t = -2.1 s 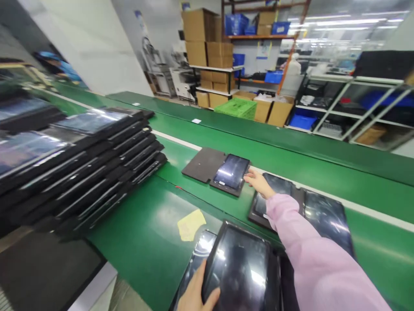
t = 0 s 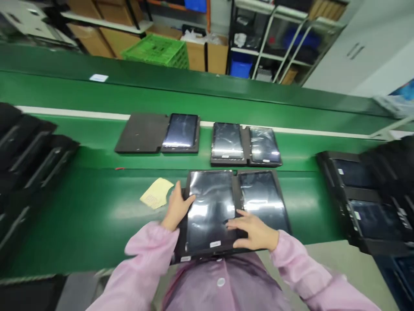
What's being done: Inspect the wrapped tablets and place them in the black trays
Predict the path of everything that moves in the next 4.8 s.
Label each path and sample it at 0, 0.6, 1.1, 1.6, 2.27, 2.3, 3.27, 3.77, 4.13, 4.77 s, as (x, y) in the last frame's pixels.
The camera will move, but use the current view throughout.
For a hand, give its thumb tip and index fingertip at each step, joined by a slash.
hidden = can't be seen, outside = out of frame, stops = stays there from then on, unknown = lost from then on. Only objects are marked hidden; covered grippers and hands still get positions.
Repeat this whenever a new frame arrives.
film-wrapped dark tablet: (212, 210) (215, 201) (215, 201) (215, 201) (215, 201) (215, 201) (201, 209) (212, 218) (228, 211) (268, 241)
film-wrapped dark tablet: (263, 200) (274, 208) (282, 198) (284, 203) (283, 211) (283, 210) (233, 220) (213, 222) (232, 245) (298, 279)
left hand: (197, 194)/(183, 179) (252, 218)/(258, 212) (249, 224)/(254, 232) (242, 207)/(244, 189) (237, 202)/(247, 196) (237, 202)/(248, 197) (196, 215)/(199, 206) (190, 214)/(187, 206) (203, 217)/(199, 205) (249, 275)/(247, 239)
right hand: (234, 230)/(229, 220) (268, 169)/(267, 173) (304, 225)/(298, 226) (290, 231)/(280, 229) (280, 179)/(280, 184) (283, 177)/(281, 183) (247, 194)/(246, 190) unknown

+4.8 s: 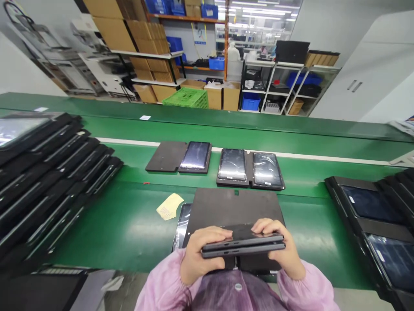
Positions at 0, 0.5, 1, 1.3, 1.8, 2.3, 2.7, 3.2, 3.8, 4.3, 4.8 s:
film-wrapped dark tablet: (243, 242) (242, 235) (232, 212) (257, 233) (243, 229) (240, 226) (239, 228) (238, 229) (238, 229) (238, 233) (239, 236)
film-wrapped dark tablet: (244, 251) (243, 243) (231, 223) (245, 234) (237, 229) (235, 227) (234, 230) (234, 231) (234, 231) (233, 235) (234, 237)
right hand: (269, 256)/(264, 234) (273, 252)/(263, 230) (247, 233)/(248, 230) (252, 228)/(252, 227) (240, 191)/(241, 188) (236, 189)/(236, 183) (236, 190)/(235, 183) (235, 190)/(235, 183) (235, 196)/(235, 182) (236, 200)/(234, 182) (242, 232)/(239, 215)

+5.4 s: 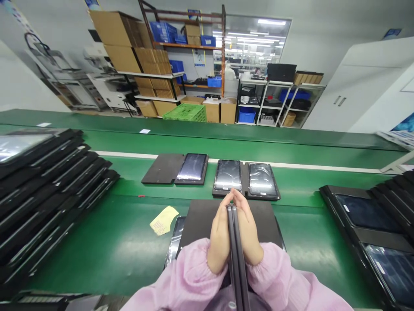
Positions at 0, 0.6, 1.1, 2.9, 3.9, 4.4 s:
film-wrapped dark tablet: (240, 257) (239, 232) (239, 237) (253, 278) (244, 244) (240, 243)
film-wrapped dark tablet: (234, 257) (234, 231) (233, 237) (241, 280) hidden hidden
left hand: (225, 206)/(231, 194) (226, 191)/(231, 184) unknown
right hand: (234, 206)/(233, 190) (235, 192)/(234, 182) (244, 220)/(242, 198) (271, 247)/(248, 263) outside unknown

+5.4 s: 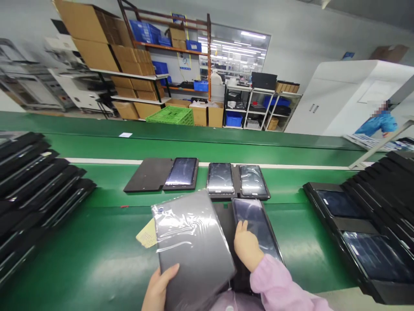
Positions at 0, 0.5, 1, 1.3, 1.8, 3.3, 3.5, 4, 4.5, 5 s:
film-wrapped dark tablet: (255, 232) (254, 237) (254, 237) (254, 237) (254, 237) (250, 179) stops
film-wrapped dark tablet: (192, 251) (214, 242) (238, 232) (229, 227) (213, 245) (220, 178) stops
black two-slot foam tray: (226, 229) (226, 229) (226, 229) (226, 229) (226, 229) (235, 182) stops
film-wrapped dark tablet: hidden hidden hidden hidden hidden (212, 236) (212, 236) (207, 250) (206, 237) (205, 248)
left hand: (182, 264)/(181, 256) (199, 264)/(199, 251) (219, 263)/(219, 256) (230, 253)/(231, 231) (199, 235)/(194, 223) (212, 180)/(207, 179) (211, 182)/(206, 179) (191, 263)/(199, 259) (182, 263)/(183, 271) (180, 243)/(193, 230)
right hand: (240, 235)/(239, 226) (240, 222)/(249, 234) (215, 268)/(220, 285) (234, 248)/(240, 216) (247, 227)/(245, 219) unknown

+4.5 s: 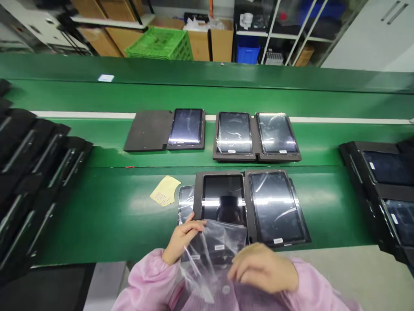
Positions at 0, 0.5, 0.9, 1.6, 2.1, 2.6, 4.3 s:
film-wrapped dark tablet: (223, 207) (222, 214) (224, 214) (228, 212) (228, 212) (228, 212) (225, 221)
film-wrapped dark tablet: (276, 207) (276, 207) (276, 207) (277, 211) (280, 207) (274, 208) (228, 217)
left hand: (200, 226)/(201, 233) (195, 206)/(207, 193) (194, 206)/(206, 194) (263, 236)/(274, 229) (263, 226)/(265, 232) (247, 206)/(256, 189) (203, 221)/(200, 210)
right hand: (239, 266)/(230, 272) (241, 227)/(231, 227) (239, 195)/(235, 195) (280, 171)/(277, 172) (319, 227)/(309, 232) (291, 211)/(289, 214) unknown

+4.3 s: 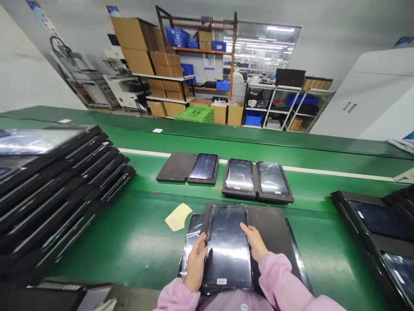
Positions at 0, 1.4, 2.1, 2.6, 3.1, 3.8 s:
film-wrapped dark tablet: (226, 249) (250, 236) (248, 244) (246, 242) stops
film-wrapped dark tablet: (229, 245) (252, 237) (243, 239) (241, 236) stops
left hand: (208, 244)/(206, 236) (236, 247)/(230, 234) (237, 203)/(236, 195) (237, 202)/(236, 196) (237, 202)/(236, 196) (239, 208)/(236, 194)

